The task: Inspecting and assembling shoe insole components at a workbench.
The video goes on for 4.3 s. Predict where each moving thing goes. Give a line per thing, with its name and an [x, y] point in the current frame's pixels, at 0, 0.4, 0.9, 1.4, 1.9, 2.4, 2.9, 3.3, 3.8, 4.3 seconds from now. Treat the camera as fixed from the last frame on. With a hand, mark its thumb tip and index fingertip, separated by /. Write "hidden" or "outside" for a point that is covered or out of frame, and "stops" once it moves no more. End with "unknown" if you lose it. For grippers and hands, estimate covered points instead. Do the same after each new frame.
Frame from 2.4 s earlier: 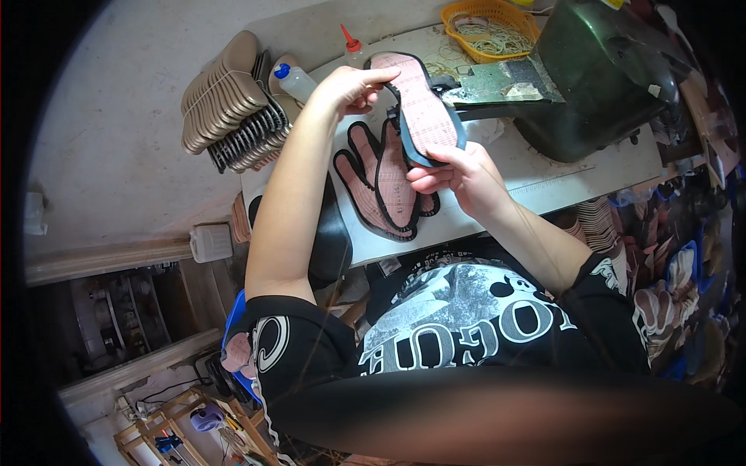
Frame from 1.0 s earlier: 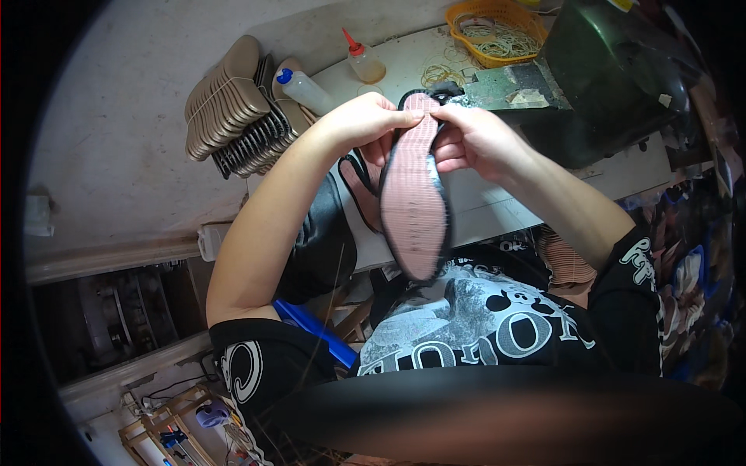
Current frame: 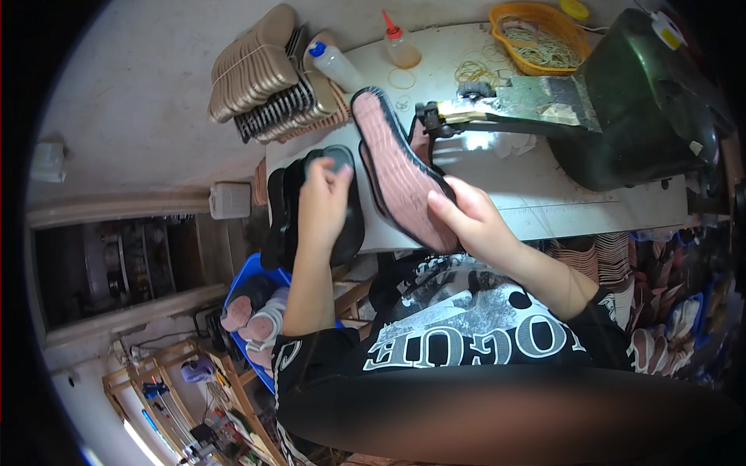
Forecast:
pink insole with black edging: [402, 172] [338, 209] stops
pink insole with black edging: [347, 207] [330, 210] [377, 202] [424, 225] [426, 199] [435, 222] [421, 207] [399, 162] [448, 129] [434, 115]
left hand: [349, 170]/[335, 169] [337, 219]/[315, 216] [418, 226]/[409, 240] [421, 184]/[435, 173] [434, 189]/[435, 173] [442, 184]/[451, 176] [452, 181]/[449, 161] [427, 113]/[409, 104] [453, 74]/[429, 76] [435, 41]/[405, 39]
right hand: [432, 199]/[426, 198] [433, 229]/[440, 213] [408, 285]/[400, 216] [471, 211]/[443, 200] [450, 219]/[454, 213] [449, 224]/[447, 215] [451, 220]/[451, 219] [456, 191]/[449, 191] [483, 160]/[469, 159] [458, 151]/[438, 163]

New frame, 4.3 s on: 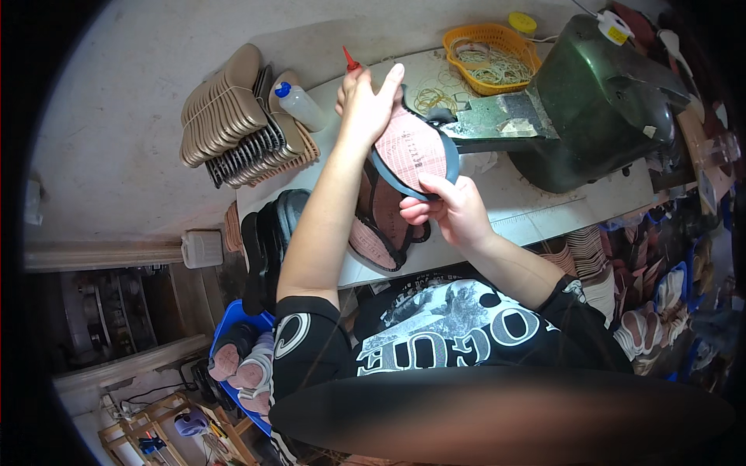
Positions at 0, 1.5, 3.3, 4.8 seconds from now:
pink insole with black edging: [408, 146] [436, 194] [394, 142] [416, 155]
left hand: [399, 73]/[370, 73] [419, 158]/[402, 185] [406, 133]/[389, 132] [401, 98]/[390, 123]
right hand: [429, 177]/[411, 191] [431, 174]/[426, 179] [430, 132]/[415, 144] [430, 164]/[416, 169]

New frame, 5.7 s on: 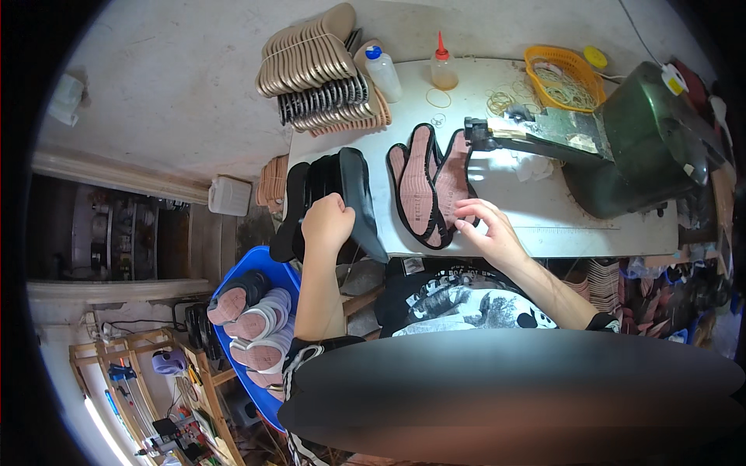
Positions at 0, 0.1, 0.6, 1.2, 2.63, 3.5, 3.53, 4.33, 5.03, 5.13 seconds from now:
pink insole with black edging: [360, 204] [366, 200] [459, 184] [476, 182] [501, 117] [469, 127] [469, 130] [514, 163] [505, 125] [507, 116]
left hand: [353, 210]/[342, 213] [373, 208]/[363, 216] [460, 206]/[440, 166] [482, 194]/[470, 172] [503, 81]/[475, 62] [477, 123]/[460, 121] [478, 124]/[459, 124] [488, 130]/[470, 141] [471, 90]/[436, 94] [482, 91]/[457, 63]
right hand: [460, 230]/[459, 216] [456, 238]/[450, 214] [479, 247]/[464, 226] [485, 229]/[486, 233] [506, 162]/[487, 167] [509, 132]/[487, 139] [509, 132]/[488, 138] [513, 162]/[497, 165] [511, 160]/[493, 167] [511, 153]/[493, 158]

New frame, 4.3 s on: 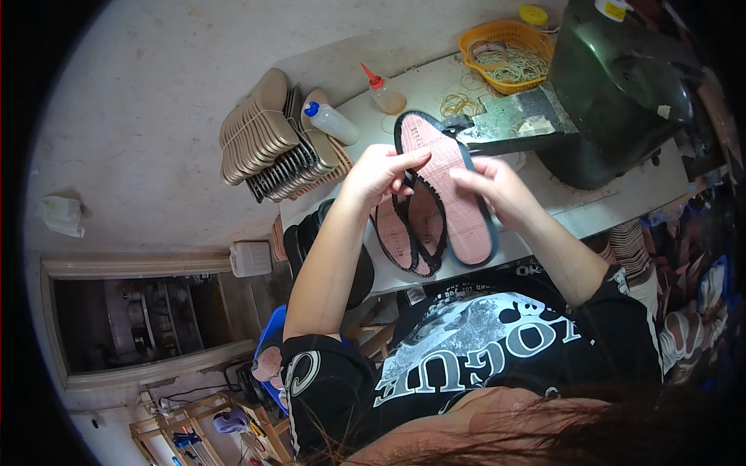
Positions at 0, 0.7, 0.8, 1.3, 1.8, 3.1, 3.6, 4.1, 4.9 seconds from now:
pink insole with black edging: [449, 186] [436, 153] [433, 148] [428, 148] [413, 150] [451, 170] [399, 191] [396, 209] [419, 205]
left hand: [427, 153]/[415, 170] [403, 115]/[379, 128] [413, 112]/[385, 90] [425, 146]/[419, 126] [416, 147]/[401, 142] [435, 124]/[412, 151] [341, 168]/[394, 146] [376, 218]/[423, 191] [400, 201]/[437, 208]
right hand: [456, 179]/[447, 184] [454, 178]/[440, 190] [451, 170]/[437, 181] [444, 166]/[425, 170] [449, 147]/[423, 165] [484, 184]/[473, 197] [446, 212]/[428, 225] [436, 253]/[433, 239] [447, 249]/[449, 230]

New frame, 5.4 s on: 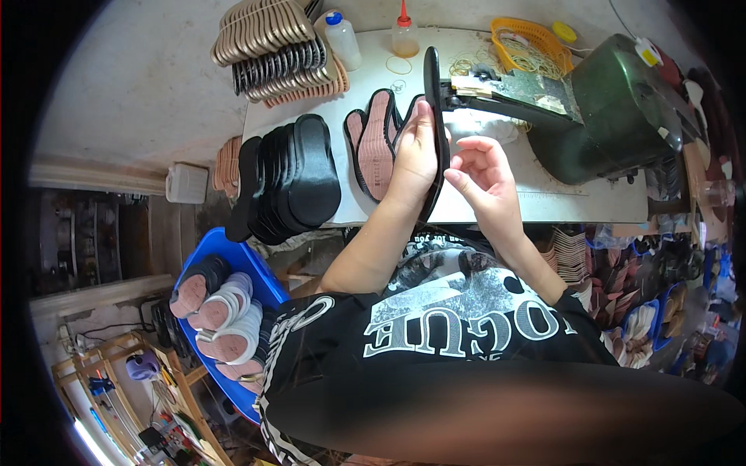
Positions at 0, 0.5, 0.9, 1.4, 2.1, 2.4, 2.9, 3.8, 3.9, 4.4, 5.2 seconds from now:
pink insole with black edging: [438, 134] [438, 132] [429, 134] [390, 121] [447, 135] [450, 129] [454, 100] [403, 140] [400, 146] [409, 153] [424, 129]
left hand: [419, 102]/[439, 137] [416, 104]/[441, 132] [406, 101]/[433, 130] [391, 124]/[396, 118] [427, 81]/[421, 82] [432, 78]/[421, 76] [422, 50]/[414, 61] [413, 130]/[417, 114] [413, 139]/[409, 119] [438, 160]/[444, 141] [460, 143]/[464, 146]
right hand: [452, 176]/[459, 148] [446, 180]/[459, 147] [440, 182]/[455, 145] [474, 167]/[455, 170] [453, 169]/[442, 149] [462, 163]/[446, 151] [472, 131]/[459, 140] [452, 172]/[463, 166] [455, 176]/[465, 163] [474, 188]/[487, 180] [475, 162]/[483, 156]

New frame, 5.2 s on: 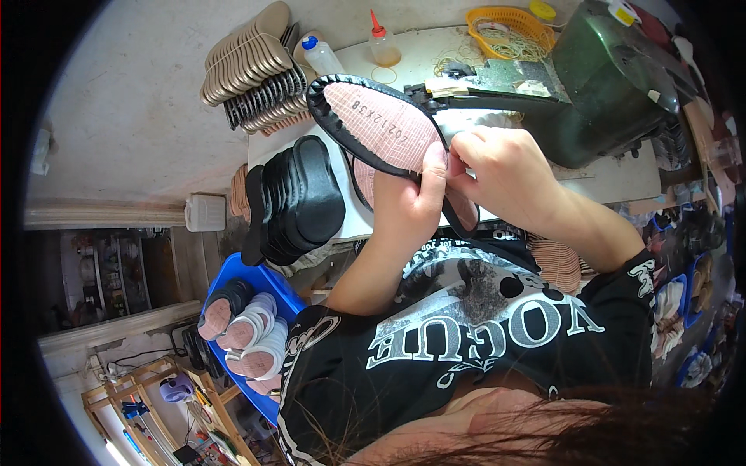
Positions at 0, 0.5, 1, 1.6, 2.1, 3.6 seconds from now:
pink insole with black edging: [396, 140] [402, 144] [430, 105] [411, 81] [346, 148] [377, 152]
pink insole with black edging: [318, 191] [318, 191] [318, 191] [318, 191] [318, 191] [354, 135]
left hand: [434, 148]/[441, 149] [407, 131]/[406, 121] [415, 77]/[405, 77] [394, 54]/[398, 55] [385, 139]/[384, 127] [371, 193]/[367, 193]
right hand: [457, 163]/[464, 156] [468, 185]/[450, 169] [459, 166]/[427, 184] [462, 134]/[446, 160] [431, 219]/[426, 225] [387, 185]/[370, 156]

